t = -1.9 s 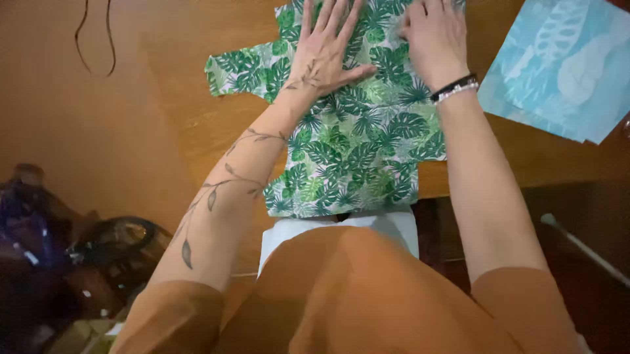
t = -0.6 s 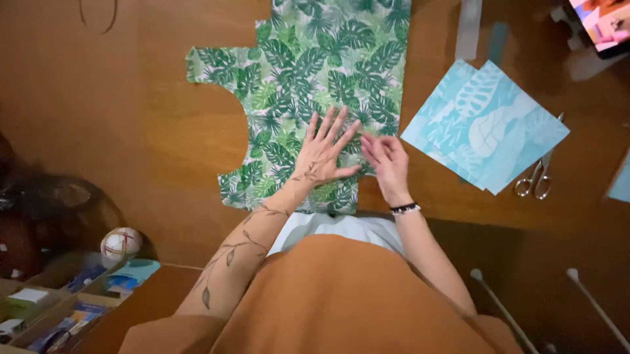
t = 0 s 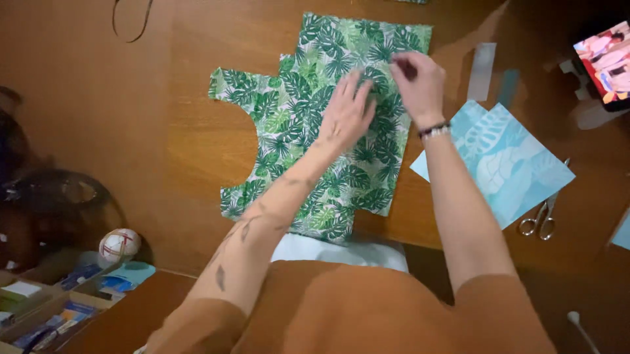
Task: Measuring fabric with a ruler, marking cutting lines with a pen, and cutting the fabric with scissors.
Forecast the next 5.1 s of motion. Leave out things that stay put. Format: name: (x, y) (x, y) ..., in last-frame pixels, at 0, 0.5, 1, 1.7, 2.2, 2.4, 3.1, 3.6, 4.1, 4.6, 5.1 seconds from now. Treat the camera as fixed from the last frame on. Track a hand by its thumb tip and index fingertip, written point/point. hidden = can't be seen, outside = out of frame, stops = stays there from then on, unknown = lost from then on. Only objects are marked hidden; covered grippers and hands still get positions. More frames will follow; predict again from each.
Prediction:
light blue leaf-print square template: (504, 165) (504, 165) (504, 165) (504, 165) (499, 173) (500, 179) (369, 166) (355, 166) stops
left hand: (375, 99)/(372, 79) (373, 84)/(363, 53) (375, 85)/(365, 57) (379, 86)/(365, 50) (375, 177)/(378, 141) (376, 178)/(377, 139) (337, 176)/(333, 170) (312, 164)/(312, 152) (313, 162)/(308, 150) (314, 162)/(308, 149) (309, 172)/(309, 151)
right hand: (392, 63)/(390, 62) (393, 64)/(386, 59) (386, 58)/(382, 57) (405, 75)/(409, 71) (509, 212)/(540, 218) (507, 217)/(540, 223) (419, 208)/(423, 207) (385, 193)/(393, 188) (391, 193)/(403, 186) (393, 191)/(404, 187) (385, 198)/(391, 170)

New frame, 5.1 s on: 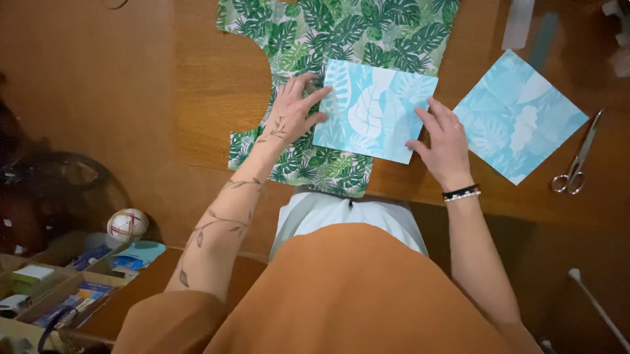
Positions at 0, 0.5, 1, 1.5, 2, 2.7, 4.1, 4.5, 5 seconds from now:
left hand: (328, 113)/(329, 88) (326, 119)/(331, 88) (329, 110)/(325, 86) (328, 99)/(318, 88) (324, 98)/(317, 88) (325, 96)/(319, 87) (370, 149)/(377, 121) (371, 154)/(376, 128) (371, 154)/(375, 129)
right hand: (408, 143)/(418, 111) (410, 151)/(418, 108) (415, 125)/(433, 95) (419, 115)/(435, 96) (421, 111)/(436, 97) (404, 153)/(417, 100) (405, 165)/(410, 108) stops

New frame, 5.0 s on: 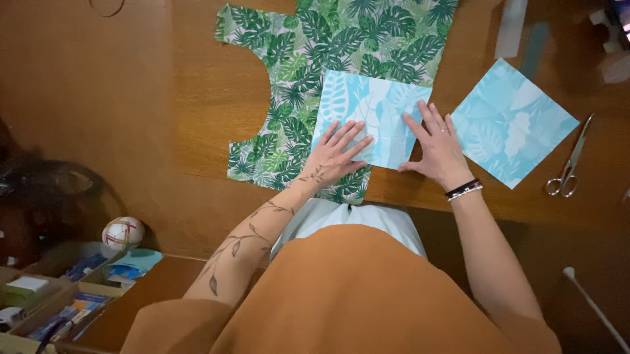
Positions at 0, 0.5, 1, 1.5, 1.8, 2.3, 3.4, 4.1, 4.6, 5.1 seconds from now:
translucent blue ruler: (534, 50) (534, 50) (534, 50) (534, 50) (540, 46) (558, 43) (382, 94) (382, 85) (379, 83) (377, 83)
brown pen with clear cap: hidden hidden outside outside outside outside (464, 88) (451, 90) stops
left hand: (370, 161)/(374, 137) (397, 133)/(404, 105) (398, 140)/(408, 106) (476, 138)/(486, 115) (534, 85)/(538, 58) (558, 60)/(537, 49) (349, 87)/(326, 91) (380, 84)/(341, 77) (406, 89)/(343, 74) (407, 89)/(342, 75)
right hand: (400, 172)/(405, 116) (403, 176)/(411, 119) (551, 147)/(573, 138) (562, 78)/(580, 66) outside outside (446, 97)/(446, 88) (441, 99)/(443, 89) stops

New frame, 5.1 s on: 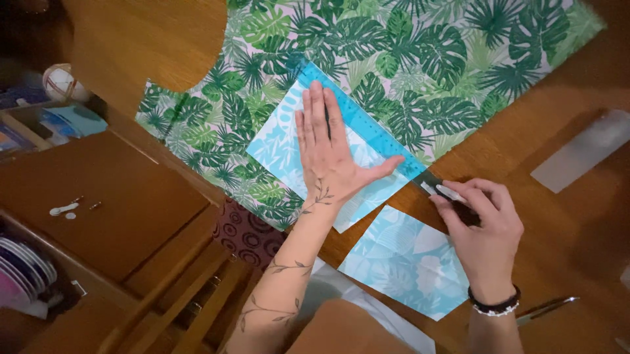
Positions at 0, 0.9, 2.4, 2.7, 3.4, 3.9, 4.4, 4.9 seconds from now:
translucent blue ruler: (369, 131) (373, 133) (343, 114) (345, 116) (365, 131) (360, 125) (367, 135) (369, 138)
brown pen with clear cap: (457, 198) (529, 228) (339, 105) (270, 88) (441, 202) (396, 146) (441, 88) (432, 193)
left hand: (406, 158)/(329, 92) (406, 158)/(330, 92) (402, 168)/(331, 94) (404, 170)/(332, 97) (411, 162)/(329, 95) (408, 161)/(327, 93) (400, 163)/(322, 97) (370, 151)/(341, 108)
right hand: (439, 195)/(447, 183) (525, 223)/(492, 192) (363, 94)/(354, 90) (309, 68)/(308, 67) (442, 182)/(439, 187) (406, 139)/(403, 131) (466, 110)/(457, 110) (406, 208)/(441, 190)

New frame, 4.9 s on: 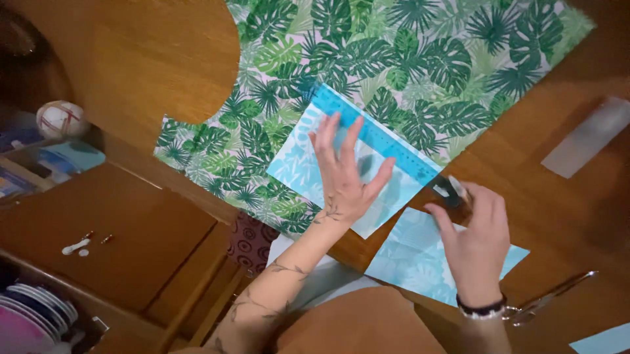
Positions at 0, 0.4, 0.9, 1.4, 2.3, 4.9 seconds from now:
light blue leaf-print square template: (352, 160) (352, 160) (360, 167) (355, 163) (434, 74) (433, 83)
translucent blue ruler: (387, 145) (365, 197) (391, 230) (399, 226) stops
brown pen with clear cap: (461, 192) (438, 213) (479, 247) (443, 199) (570, 95) (572, 110)
left hand: (392, 157)/(361, 121) (335, 162)/(291, 106) (324, 135)/(305, 127) (321, 127)/(308, 123) (385, 9)/(374, 2) unknown
right hand: (429, 206)/(461, 185) (423, 225)/(430, 222) (455, 258)/(471, 252) (415, 194)/(428, 204) (521, 93)/(533, 99) (531, 84)/(539, 95)

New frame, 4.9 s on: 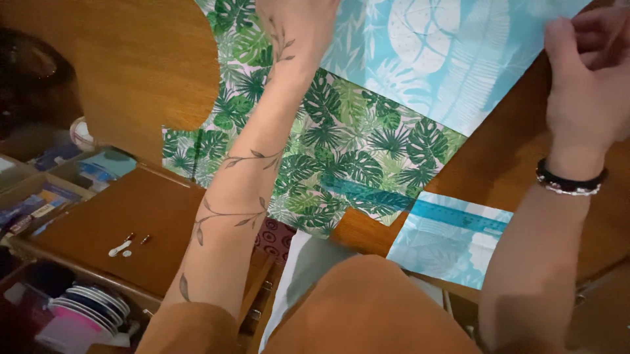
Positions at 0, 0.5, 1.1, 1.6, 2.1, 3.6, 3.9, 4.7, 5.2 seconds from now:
light blue leaf-print square template: (438, 39) (439, 38) (447, 37) (435, 43) (424, 35) (429, 45) (427, 46) (427, 48) (442, 20)
brown pen with clear cap: (616, 44) (613, 40) (615, 36) (554, 59) (494, 82) (571, 82) (571, 85) (570, 93) (534, 68)
right hand: (558, 20)/(569, 33) (557, 20)/(568, 30) (554, 22)/(567, 33) (552, 24)/(563, 32) (444, 105)/(489, 57) (498, 75)/(531, 78) (496, 80)/(527, 68) (498, 78)/(545, 63) (470, 99)/(525, 22)

